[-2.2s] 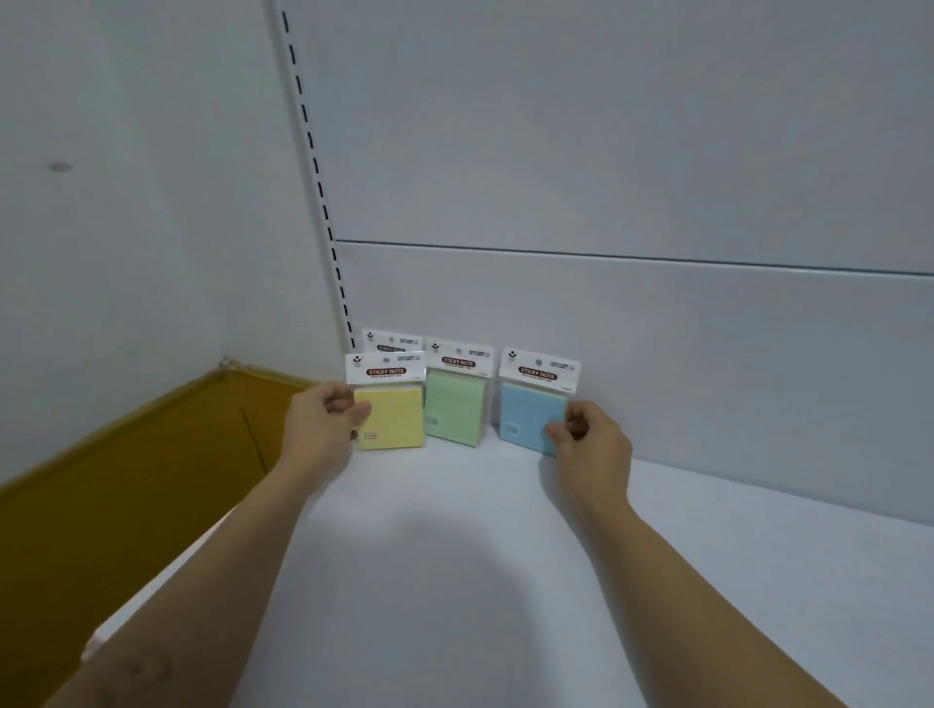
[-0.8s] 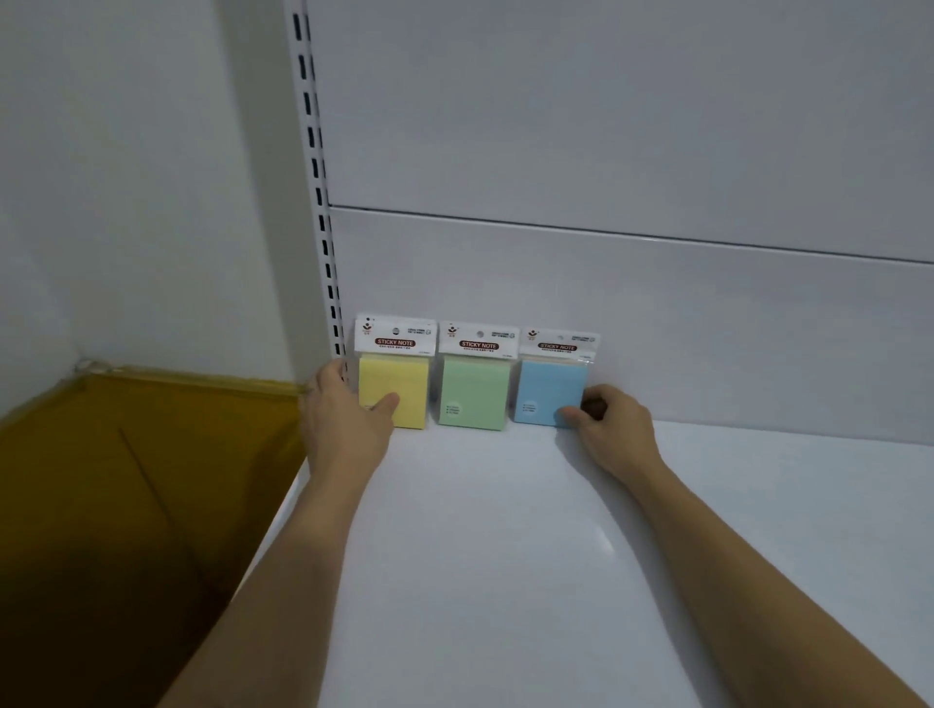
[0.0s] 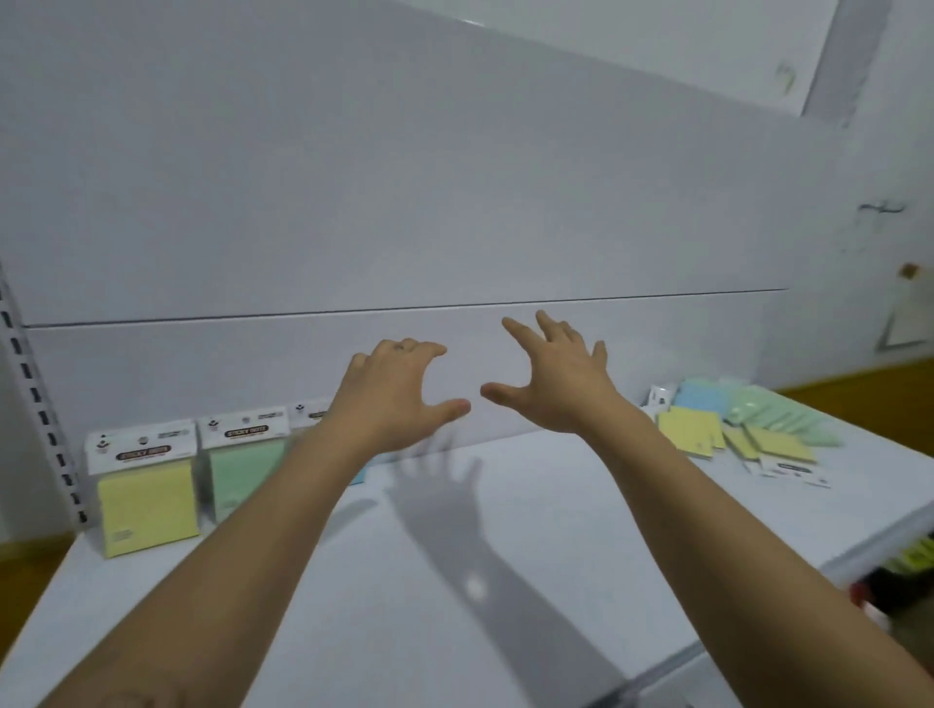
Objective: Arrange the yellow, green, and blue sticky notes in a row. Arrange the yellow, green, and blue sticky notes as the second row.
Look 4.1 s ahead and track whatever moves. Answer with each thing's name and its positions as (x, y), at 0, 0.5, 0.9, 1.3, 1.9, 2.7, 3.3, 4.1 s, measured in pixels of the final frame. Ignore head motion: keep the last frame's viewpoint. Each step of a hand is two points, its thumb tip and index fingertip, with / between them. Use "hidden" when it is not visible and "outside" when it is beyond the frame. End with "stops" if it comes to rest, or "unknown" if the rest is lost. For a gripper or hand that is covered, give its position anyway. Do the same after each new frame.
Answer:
left hand: (470, 396)/(444, 340) (731, 410)/(694, 351) (851, 443)/(809, 389) (832, 463)/(792, 415) (754, 439)/(726, 404) (744, 413)/(720, 389) (703, 416)/(670, 408) (726, 448)/(711, 412)
right hand: (483, 383)/(509, 311) (771, 392)/(795, 328) outside (925, 461)/(930, 408) (843, 432)/(850, 394) (809, 414)/(807, 386) (773, 409)/(778, 395) (778, 413)/(777, 392)

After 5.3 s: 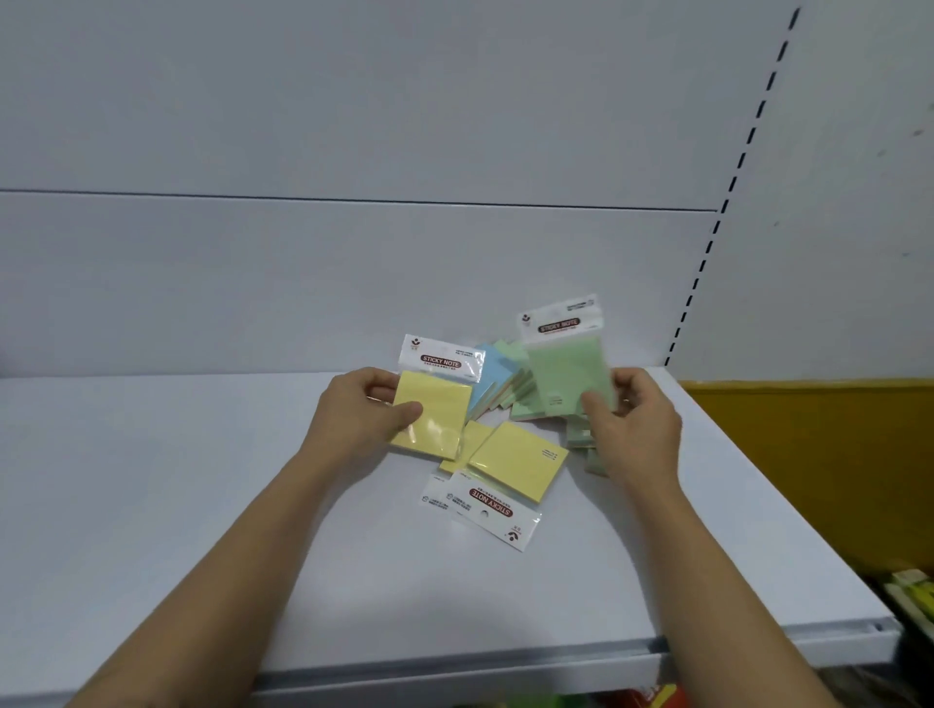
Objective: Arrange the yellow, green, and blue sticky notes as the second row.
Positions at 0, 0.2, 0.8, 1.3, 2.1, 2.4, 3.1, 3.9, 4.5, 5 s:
yellow sticky note pack: (433, 400) (432, 397) (330, 339) (144, 327) outside outside outside outside outside outside
green sticky note pack: (566, 361) (551, 383) (472, 319) (317, 293) outside outside outside outside outside outside
left hand: (415, 413)/(407, 393) (413, 411)/(402, 390) (293, 364)/(278, 346) (79, 354)/(55, 337) outside outside outside outside outside outside
right hand: (591, 393)/(598, 381) (588, 407)/(587, 393) (479, 365)/(511, 361) (334, 332)/(353, 328) outside outside outside outside outside outside

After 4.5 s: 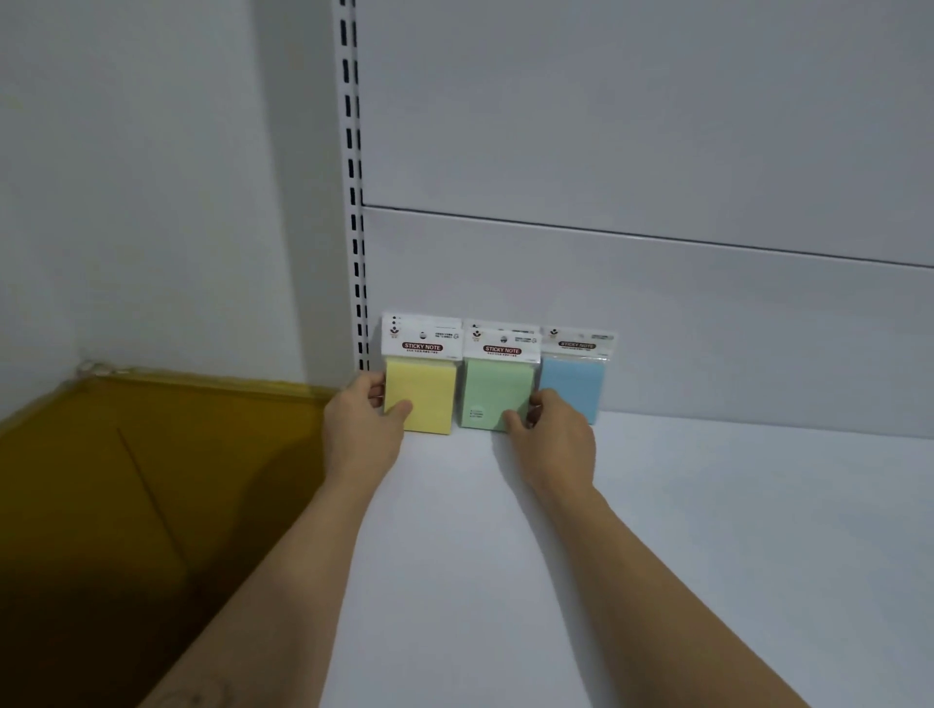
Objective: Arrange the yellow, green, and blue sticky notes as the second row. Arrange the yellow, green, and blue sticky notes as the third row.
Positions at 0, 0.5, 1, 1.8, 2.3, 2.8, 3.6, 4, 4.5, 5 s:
left hand: (407, 402)/(391, 380) (427, 396)/(371, 361) (654, 349)/(625, 261) outside outside outside outside outside outside outside
right hand: (517, 410)/(528, 407) (535, 408)/(569, 367) (708, 334)/(768, 243) outside outside outside outside outside outside outside

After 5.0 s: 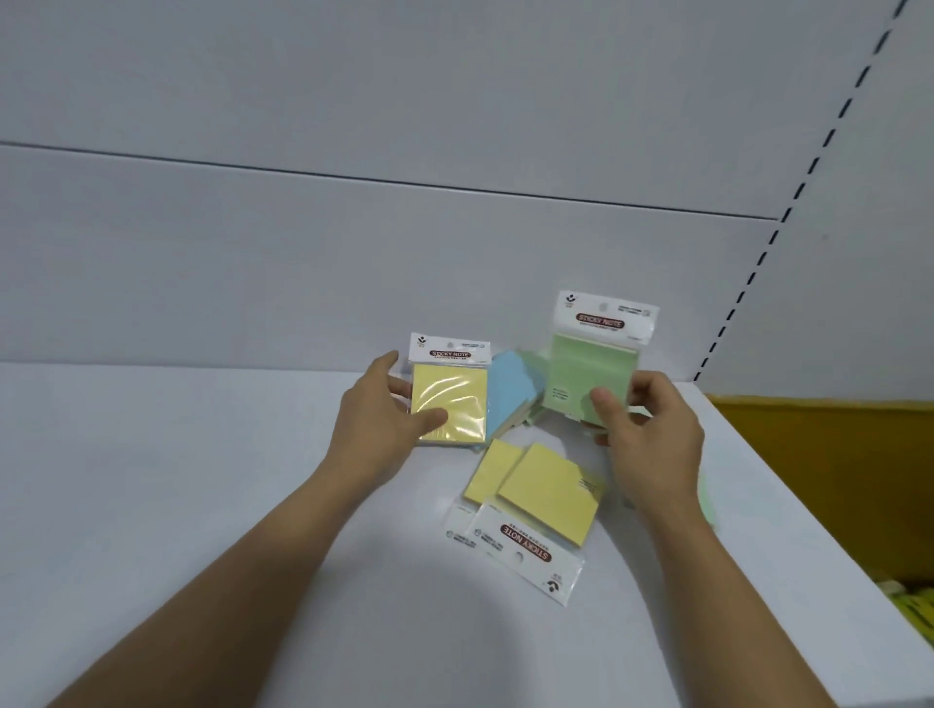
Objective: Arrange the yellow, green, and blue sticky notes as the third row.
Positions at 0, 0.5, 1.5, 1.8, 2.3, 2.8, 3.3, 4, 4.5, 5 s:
yellow sticky note pack: (450, 391) (451, 393) outside outside outside outside outside outside outside outside
green sticky note pack: (595, 363) (561, 388) (46, 306) outside outside outside outside outside outside outside
left hand: (444, 412)/(396, 347) (433, 408)/(430, 383) outside outside unknown
right hand: (598, 389)/(609, 387) (583, 406)/(590, 408) (98, 348)/(118, 327) outside outside outside outside outside outside outside

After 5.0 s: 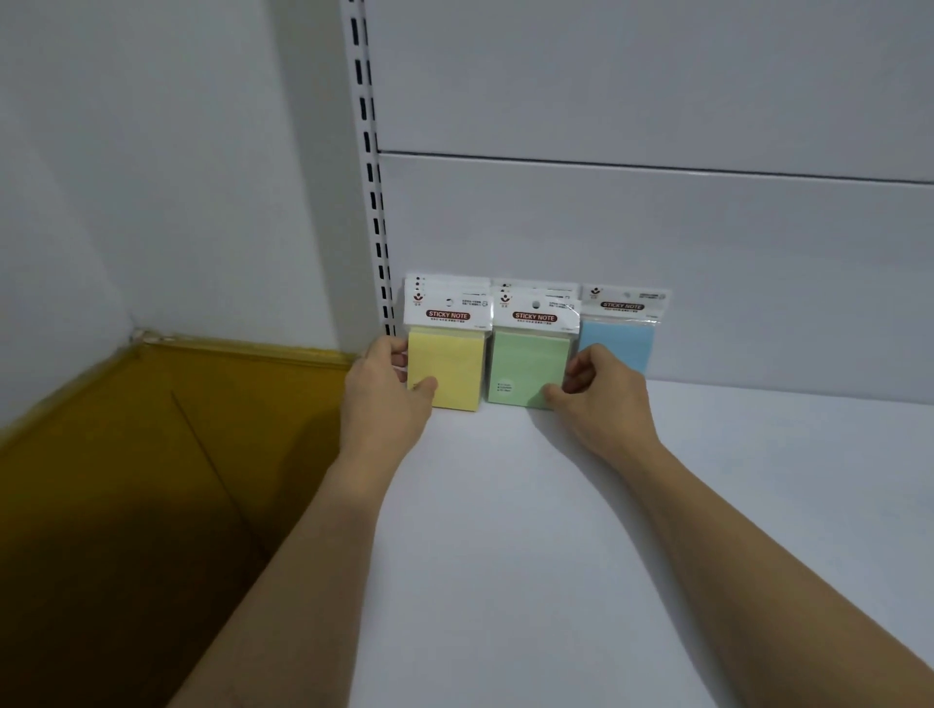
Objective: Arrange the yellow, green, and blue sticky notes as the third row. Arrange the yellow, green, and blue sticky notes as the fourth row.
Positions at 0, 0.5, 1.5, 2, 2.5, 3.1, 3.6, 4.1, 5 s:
left hand: (433, 377)/(411, 345) (534, 360)/(503, 296) outside outside outside outside outside outside outside
right hand: (550, 388)/(569, 377) (581, 347)/(623, 265) outside outside outside outside outside outside outside

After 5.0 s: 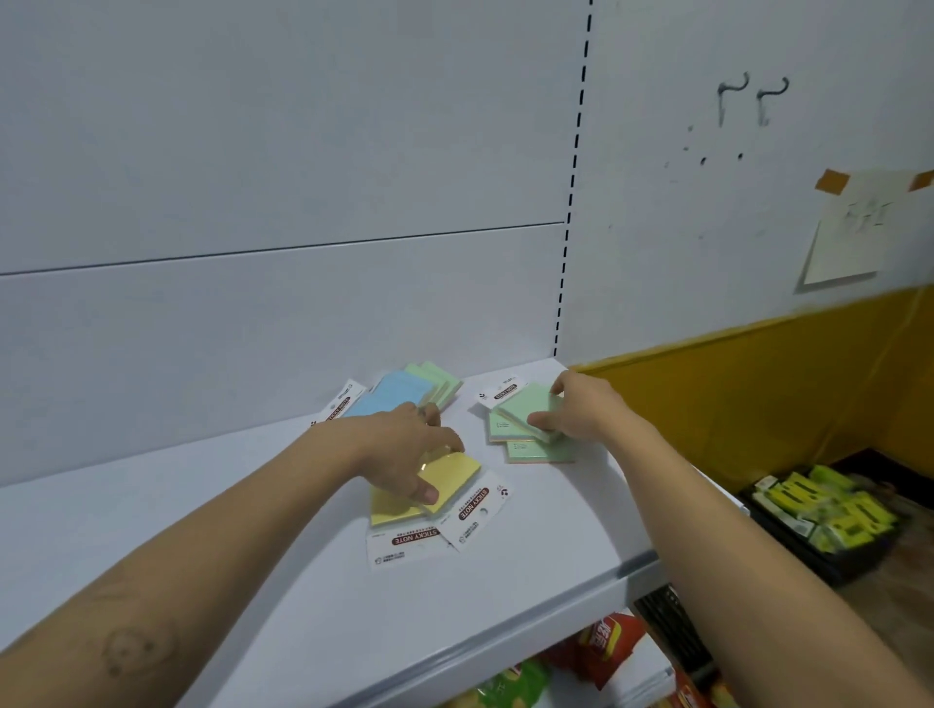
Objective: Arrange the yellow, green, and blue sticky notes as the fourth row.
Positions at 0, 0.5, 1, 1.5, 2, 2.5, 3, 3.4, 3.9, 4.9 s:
yellow sticky note pack: (452, 489) (421, 468) (346, 380) (142, 365) outside outside hidden outside outside outside
green sticky note pack: (527, 406) (547, 421) (493, 345) (314, 327) (9, 411) outside outside outside outside outside
left hand: (435, 496)/(462, 443) (423, 452)/(419, 430) (319, 400)/(307, 397) (107, 401)/(93, 393) outside unknown
right hand: (530, 417)/(557, 400) (561, 431)/(587, 424) (509, 369)/(534, 368) (332, 351)/(343, 346) (42, 434)/(41, 425) outside outside outside outside outside

